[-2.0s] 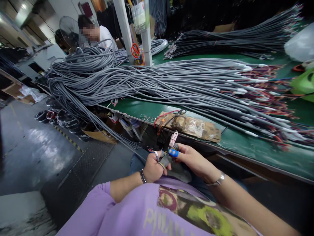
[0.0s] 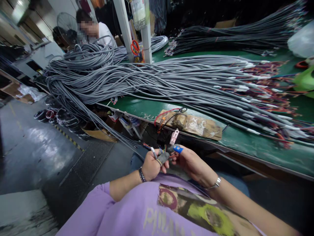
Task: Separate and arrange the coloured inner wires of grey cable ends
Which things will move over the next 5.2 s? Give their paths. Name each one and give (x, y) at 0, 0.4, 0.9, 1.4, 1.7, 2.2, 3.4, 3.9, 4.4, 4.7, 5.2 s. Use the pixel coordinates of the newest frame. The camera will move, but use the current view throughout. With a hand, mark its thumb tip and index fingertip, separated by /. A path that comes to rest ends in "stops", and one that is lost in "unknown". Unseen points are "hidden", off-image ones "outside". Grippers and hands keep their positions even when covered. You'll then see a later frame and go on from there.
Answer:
grey cable with coloured inner wires: (160, 155) (162, 156) (160, 154) (162, 150) (162, 150) (160, 153) (160, 154) (167, 158) (162, 154) (162, 154) (160, 153)
left hand: (168, 152)/(166, 162) (172, 154)/(168, 165) (169, 151)/(169, 161) (171, 145)/(171, 156) (172, 147)/(171, 158) (168, 150)/(169, 158) (169, 152)/(168, 160) (184, 167)/(175, 175) (172, 153)/(170, 163) (175, 155)/(170, 164) (168, 150)/(167, 159)
right hand: (173, 147)/(173, 153) (166, 149)/(169, 153) (179, 136)/(173, 143) (180, 130)/(170, 138) (180, 129)/(170, 138) (176, 134)/(172, 139) (180, 140)/(174, 148) (169, 156)/(171, 158) (173, 154)/(175, 155) (168, 150)/(172, 152) (171, 148)/(171, 153)

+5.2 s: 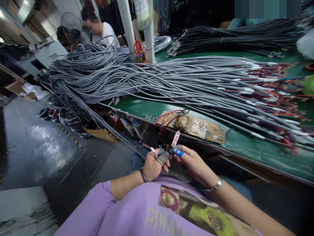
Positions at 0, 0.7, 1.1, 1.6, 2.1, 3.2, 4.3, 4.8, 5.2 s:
right hand: (172, 150)/(172, 155) (168, 153)/(170, 155) (168, 152)/(172, 155) (179, 137)/(172, 144) (180, 132)/(170, 139) (181, 133)/(171, 138) (182, 131)/(173, 137) (179, 135)/(173, 140) (179, 134)/(173, 138)

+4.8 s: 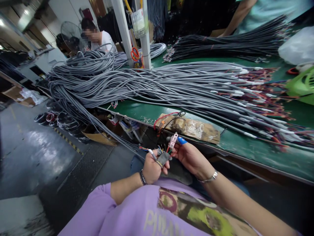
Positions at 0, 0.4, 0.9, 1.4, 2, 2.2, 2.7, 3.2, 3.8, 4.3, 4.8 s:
left hand: (168, 153)/(168, 160) (167, 148)/(168, 157) (169, 152)/(167, 160) (170, 151)/(168, 160) (169, 153)/(166, 162) (168, 153)/(166, 162) (170, 156)/(168, 164) (164, 151)/(165, 159) (170, 149)/(170, 157) (169, 153)/(168, 162) (175, 161)/(170, 167)
right hand: (176, 137)/(171, 142) (176, 136)/(171, 140) (177, 136)/(171, 142) (176, 138)/(170, 146) (166, 151)/(168, 153) (166, 151)/(168, 153) (165, 152)/(167, 155) (171, 153)/(172, 154) (178, 135)/(172, 142) (180, 138)/(173, 147) (169, 154)/(171, 156)

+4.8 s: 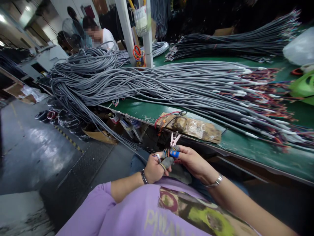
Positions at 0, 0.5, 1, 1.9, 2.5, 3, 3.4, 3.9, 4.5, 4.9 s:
grey cable with coloured inner wires: (163, 156) (164, 152) (164, 152) (159, 153) (161, 150) (162, 150) (160, 152) (164, 158) (160, 155) (160, 154)
left hand: (175, 159)/(171, 166) (174, 151)/(173, 156) (173, 151)/(172, 158) (166, 151)/(165, 159) (169, 147)/(168, 154) (170, 148)/(168, 156) (170, 150)/(168, 157) (177, 162)/(172, 164) (169, 154)/(168, 161) (168, 152)/(167, 160)
right hand: (170, 153)/(172, 155) (179, 135)/(171, 141) (181, 135)/(174, 143) (169, 152)/(170, 153) (177, 134)/(171, 140) (177, 132)/(171, 139) (182, 135)/(171, 143) (170, 153)/(170, 155) (170, 151)/(171, 154) (170, 152)/(170, 153)

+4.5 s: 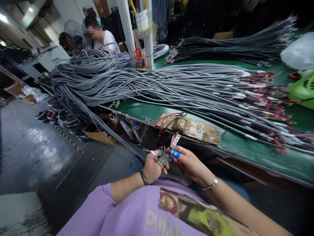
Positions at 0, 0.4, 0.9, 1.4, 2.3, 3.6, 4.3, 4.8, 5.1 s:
grey cable with coloured inner wires: hidden hidden hidden hidden hidden hidden hidden (175, 169) (173, 162)
left hand: (169, 155)/(168, 161) (169, 153)/(167, 161) (169, 153)/(168, 161) (170, 152)/(168, 159) (172, 155)/(169, 160) (172, 155)/(173, 153) (168, 152)/(173, 152) (177, 173)/(182, 172) (181, 169)/(180, 169)
right hand: (170, 152)/(171, 155) (170, 153)/(171, 154) (170, 152)/(170, 154) (183, 135)/(173, 143) (177, 147)/(172, 153) (179, 135)/(170, 141) (186, 141)/(181, 146) (177, 172)/(175, 164) (173, 162)/(175, 163)

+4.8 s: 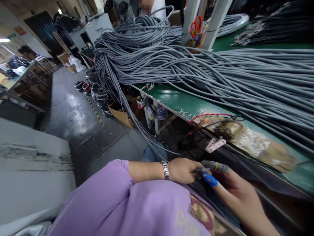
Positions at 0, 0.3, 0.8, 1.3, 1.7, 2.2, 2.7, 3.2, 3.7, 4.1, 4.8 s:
grey cable with coloured inner wires: (200, 172) (201, 165) (201, 164) (198, 162) (196, 160) (194, 158) (195, 162) (195, 159) (193, 157) (193, 156) (194, 160)
left hand: (200, 177)/(207, 179) (210, 175)/(206, 175) (211, 170)/(199, 170) (205, 165)/(196, 171) (206, 162)/(196, 166) (203, 162)/(192, 163) (207, 173)/(195, 166) (204, 165)/(192, 166) (200, 161)/(192, 163) (199, 159)/(191, 163) (203, 165)/(194, 167)
right hand: (205, 177)/(204, 168) (204, 165)/(203, 167) (209, 163)/(206, 165) (204, 160)/(207, 164) (206, 160)/(207, 164) (218, 156)/(211, 165) (200, 160)/(199, 164) (202, 159)/(201, 164) (202, 158)/(199, 161) (201, 157)/(199, 161) (200, 158)/(197, 157)

